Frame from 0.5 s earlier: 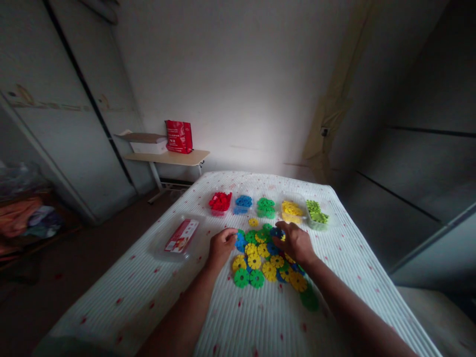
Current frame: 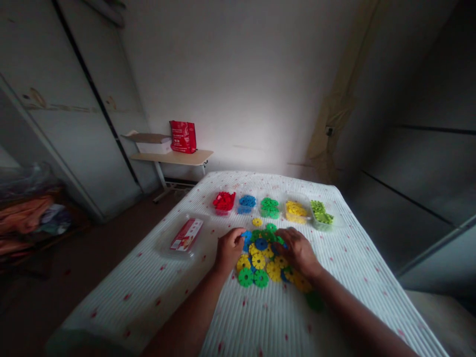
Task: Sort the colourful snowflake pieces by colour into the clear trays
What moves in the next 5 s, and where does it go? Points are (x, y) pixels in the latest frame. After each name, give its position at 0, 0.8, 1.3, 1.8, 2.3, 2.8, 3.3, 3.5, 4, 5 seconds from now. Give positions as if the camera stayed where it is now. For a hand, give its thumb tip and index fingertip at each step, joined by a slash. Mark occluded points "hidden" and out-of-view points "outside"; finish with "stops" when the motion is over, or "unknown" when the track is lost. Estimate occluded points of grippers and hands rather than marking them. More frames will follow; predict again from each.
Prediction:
bunch of blue snowflake pieces: (247, 238) (259, 244) (257, 243) (254, 241) (252, 241) (256, 239) (261, 243) (260, 242) (247, 193) hidden
left hand: (242, 238)/(247, 232) (262, 253)/(265, 237) (260, 251)/(262, 235) (254, 250)/(258, 233) (253, 250)/(257, 233) (257, 248)/(260, 230) (262, 250)/(267, 235) (259, 249)/(264, 233) (247, 197)/(248, 184) (272, 277)/(269, 243)
right hand: (277, 243)/(274, 237) (313, 248)/(310, 248) (312, 249)/(308, 248) (313, 249)/(308, 250) (311, 250)/(306, 251) (311, 250)/(306, 252) (312, 250)/(307, 252) stops

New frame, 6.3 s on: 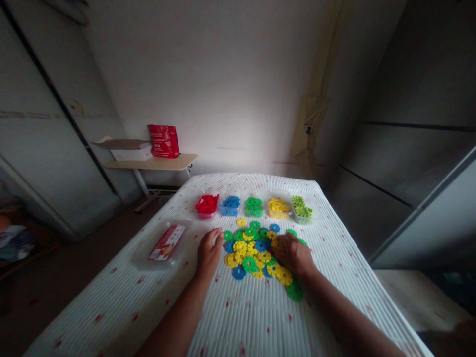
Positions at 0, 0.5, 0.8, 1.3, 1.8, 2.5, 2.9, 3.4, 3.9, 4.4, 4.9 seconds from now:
bunch of yellow snowflake pieces: (276, 243) (276, 244) (275, 243) (277, 241) (271, 233) (276, 208) hidden hidden hidden hidden hidden
red plastic stick piece: hidden hidden hidden hidden (283, 258) (283, 258) (283, 258) (283, 258) (285, 259) (214, 200) hidden
left hand: (220, 234)/(221, 229) (221, 234)/(222, 229) (222, 234)/(222, 230) (222, 235)/(222, 229) (221, 234)/(222, 230) (222, 235)/(223, 231) (222, 236)/(223, 231) (249, 247)/(253, 246) (282, 257)/(280, 260) (213, 203)/(214, 204) (202, 194)/(205, 194)
right hand: (273, 248)/(277, 243) (277, 247)/(279, 241) (273, 247)/(278, 243) (279, 247)/(279, 238) (272, 236)/(270, 229) (274, 212)/(274, 203) (290, 209)/(287, 211) (301, 237)/(300, 241) stops

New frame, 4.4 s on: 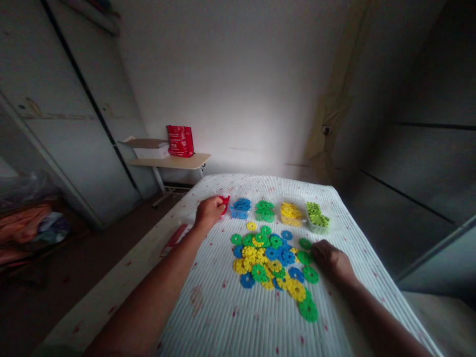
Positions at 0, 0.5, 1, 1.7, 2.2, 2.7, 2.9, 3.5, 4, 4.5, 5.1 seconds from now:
bunch of yellow snowflake pieces: hidden hidden hidden hidden hidden (299, 267) (297, 284) (305, 274) (287, 278) (295, 278) (301, 262)
left hand: (224, 205)/(224, 206) (214, 195)/(217, 195) (234, 241)/(239, 241) (229, 242)/(235, 241) stops
right hand: (314, 250)/(312, 253) (313, 250)/(311, 251) (314, 250)/(313, 253) (296, 258)/(294, 255) (296, 260)/(293, 249) (300, 272)/(295, 260) (299, 299)/(294, 285) (305, 282)/(300, 273) (289, 284)/(286, 278) (303, 289)/(291, 274) (303, 269)/(296, 257)

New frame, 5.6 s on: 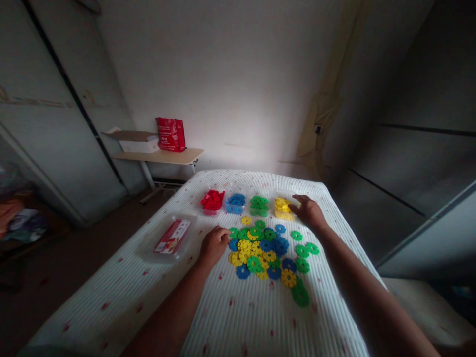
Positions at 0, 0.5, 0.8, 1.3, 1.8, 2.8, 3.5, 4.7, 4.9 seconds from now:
bunch of green snowflake pieces: (312, 249) (312, 249) (312, 249) (312, 249) (312, 249) (314, 246) (300, 237) (282, 218) (270, 197)
right hand: (291, 205)/(291, 198) (309, 236)/(307, 240) (308, 237)/(306, 240) (309, 237)/(307, 239) (321, 234)/(317, 236) (314, 243)/(311, 243) (297, 237)/(297, 233) (284, 221)/(286, 223) (273, 200)/(273, 196)

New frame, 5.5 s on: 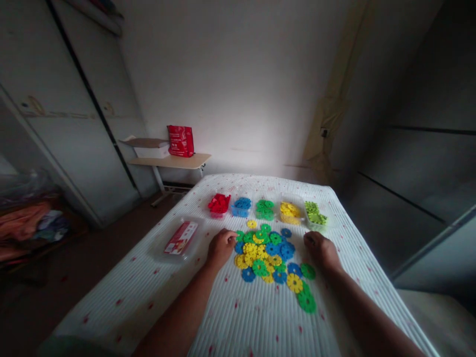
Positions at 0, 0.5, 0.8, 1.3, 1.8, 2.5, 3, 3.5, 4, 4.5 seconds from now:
yellow snowflake piece: (251, 224) (251, 224) (251, 224) (252, 225) (252, 225) (253, 224) (268, 212) (288, 209) hidden hidden
left hand: (231, 239)/(237, 237) (256, 241)/(255, 233) (257, 241)/(256, 234) (246, 227)/(248, 227) (248, 224)/(249, 221) (253, 228)/(250, 229) (267, 217)/(265, 219) (276, 211)/(277, 205) (228, 237)/(233, 235) (226, 237)/(230, 235)

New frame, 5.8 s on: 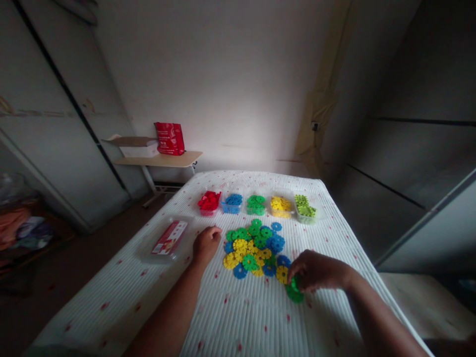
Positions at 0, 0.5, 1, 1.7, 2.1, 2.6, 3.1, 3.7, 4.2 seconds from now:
bunch of green snowflake pieces: (295, 283) (293, 289) (297, 276) (283, 239) (267, 230) (266, 224) (254, 203) hidden hidden
green snowflake piece: (296, 296) (299, 290) (301, 284) (294, 280) stops
left hand: (217, 234)/(221, 232) (217, 234)/(221, 232) (217, 235)/(222, 232) (218, 235)/(222, 233) (218, 235)/(222, 233) (217, 235)/(222, 233) (217, 235)/(222, 233) (229, 250)/(227, 245) (227, 244)/(225, 243)
right hand: (305, 289)/(289, 287) (305, 297)/(291, 291) (307, 281)/(301, 278) (284, 243)/(277, 234) (274, 237)/(264, 228) (270, 229)/(269, 228) (267, 208)/(266, 209) (298, 234)/(297, 237) (298, 234)/(298, 237)

